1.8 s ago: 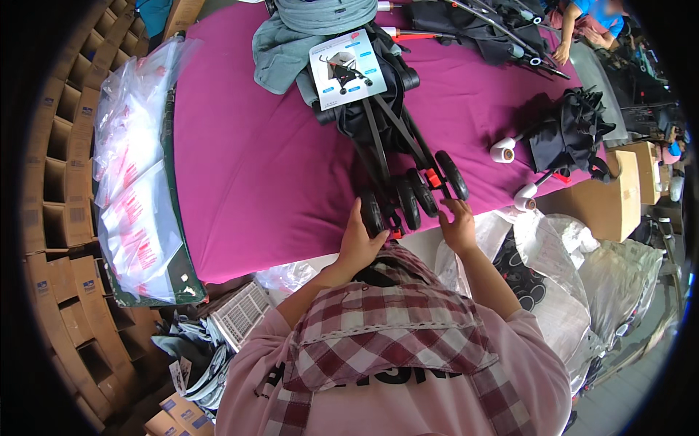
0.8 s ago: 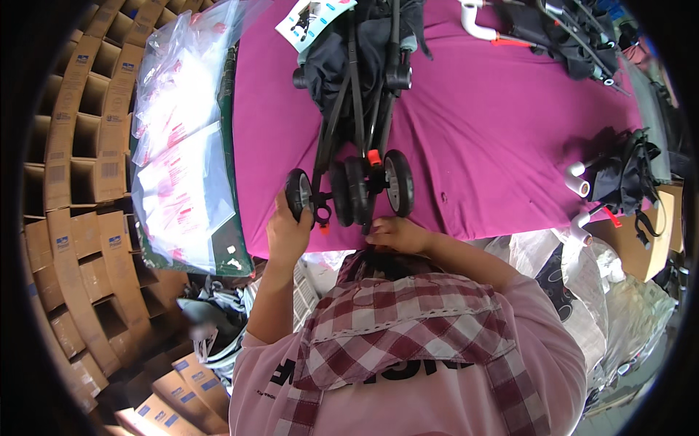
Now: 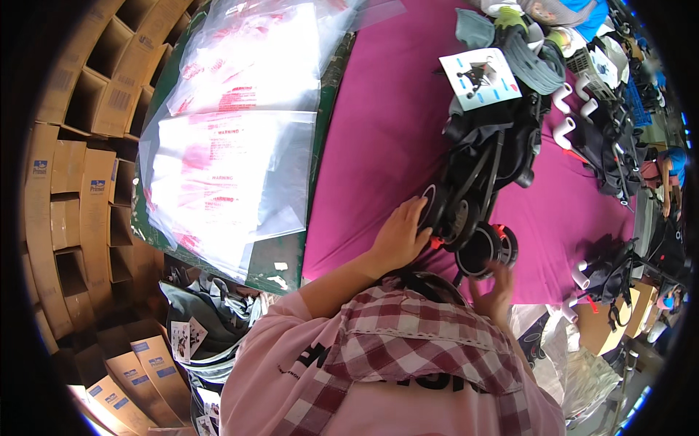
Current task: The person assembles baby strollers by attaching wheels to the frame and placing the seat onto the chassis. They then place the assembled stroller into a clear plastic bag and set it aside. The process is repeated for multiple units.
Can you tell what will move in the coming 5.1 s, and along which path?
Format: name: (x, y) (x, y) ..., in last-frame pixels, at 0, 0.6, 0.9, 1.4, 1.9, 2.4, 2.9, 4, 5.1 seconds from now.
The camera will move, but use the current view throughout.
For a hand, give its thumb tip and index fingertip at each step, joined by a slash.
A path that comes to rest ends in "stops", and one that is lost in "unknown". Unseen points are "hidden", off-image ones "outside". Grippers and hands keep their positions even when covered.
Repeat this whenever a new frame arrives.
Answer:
clear plastic bag with red print: (229, 180) (236, 177) (243, 171) (280, 234) (295, 230) (368, 330) (313, 365) (271, 338) (456, 169)
left hand: (429, 229)/(423, 199) (311, 186)/(290, 161) (293, 197)/(293, 200) (285, 303)/(269, 298) (302, 229)/(263, 221) (389, 378)/(398, 378) (285, 380)/(274, 376) (267, 395)/(247, 383) (505, 64)/(480, 38)
right hand: (464, 278)/(480, 259) (474, 214)/(474, 206) (492, 212)/(490, 205) (451, 211)/(447, 206) (502, 228)/(501, 223) (331, 291)/(301, 289) (276, 343)/(266, 345) (286, 381)/(267, 360) (546, 119)/(544, 117)

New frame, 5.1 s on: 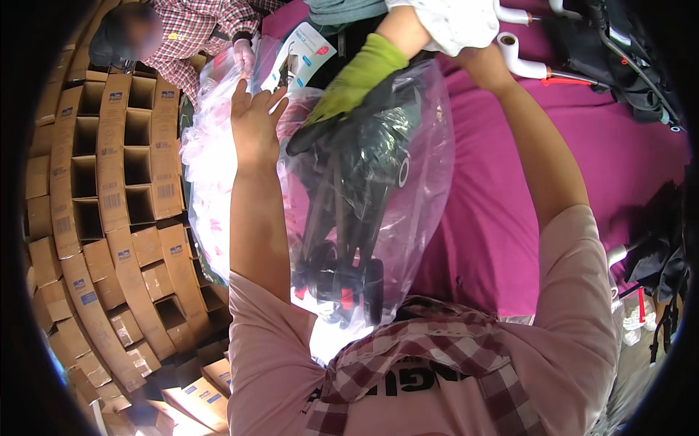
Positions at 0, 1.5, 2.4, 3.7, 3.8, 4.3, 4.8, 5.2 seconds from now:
clear plastic bag with red print: (366, 185) (311, 145) stops
black stroller frame with white handles: hidden (678, 261) (567, 378) (603, 290) (605, 286) (612, 272) (586, 248) (577, 223)
left hand: (268, 98)/(250, 87) (384, 298)/(398, 275) (488, 368)/(512, 369) (537, 245)/(540, 237) (537, 246)/(541, 239) (521, 218)/(518, 215) (396, 269)/(385, 258) (394, 224)/(404, 214)
right hand: (452, 61)/(454, 58) (612, 305)/(612, 307) (468, 403)/(470, 415) (460, 313)/(467, 307) (457, 316)/(464, 309) (451, 314)/(457, 308) (674, 249)/(675, 246) (635, 291)/(633, 292)

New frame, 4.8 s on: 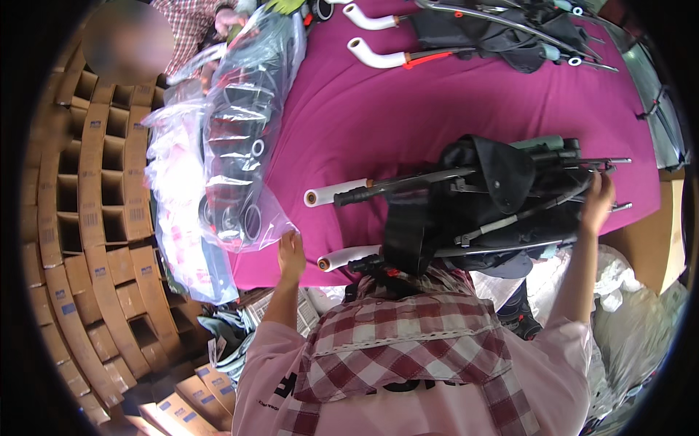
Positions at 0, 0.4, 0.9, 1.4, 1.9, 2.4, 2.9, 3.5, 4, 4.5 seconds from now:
folded black stroller with wheels and grey canopy: (240, 125) (240, 125) (250, 137) (243, 146) stops
clear plastic bag with red print: (242, 147) (242, 147) (250, 155) (249, 164) stops
black stroller frame with white handles: (486, 202) (487, 190) (398, 174) (325, 201) stops
grey-green fabric stroller canopy: hidden hidden hidden (239, 345) (239, 345) (247, 347) (200, 363) (192, 251) (270, 263) (245, 246)
left hand: (299, 235)/(292, 229) (293, 198)/(305, 194) (284, 206)/(286, 201) (290, 271)/(290, 263) (285, 352)/(288, 357) (254, 360)/(267, 371) (193, 374)/(191, 376) (226, 327)/(215, 323) (230, 298)/(227, 301) (195, 276)/(201, 258)
right hand: (593, 169)/(598, 169) (574, 238)/(574, 243) (391, 269)/(411, 257) (300, 268)/(294, 257) (283, 326)/(282, 324) (272, 336)/(271, 333) (270, 340)/(268, 334) (257, 217)/(243, 193) (410, 263)/(411, 223) (288, 256)/(310, 231)

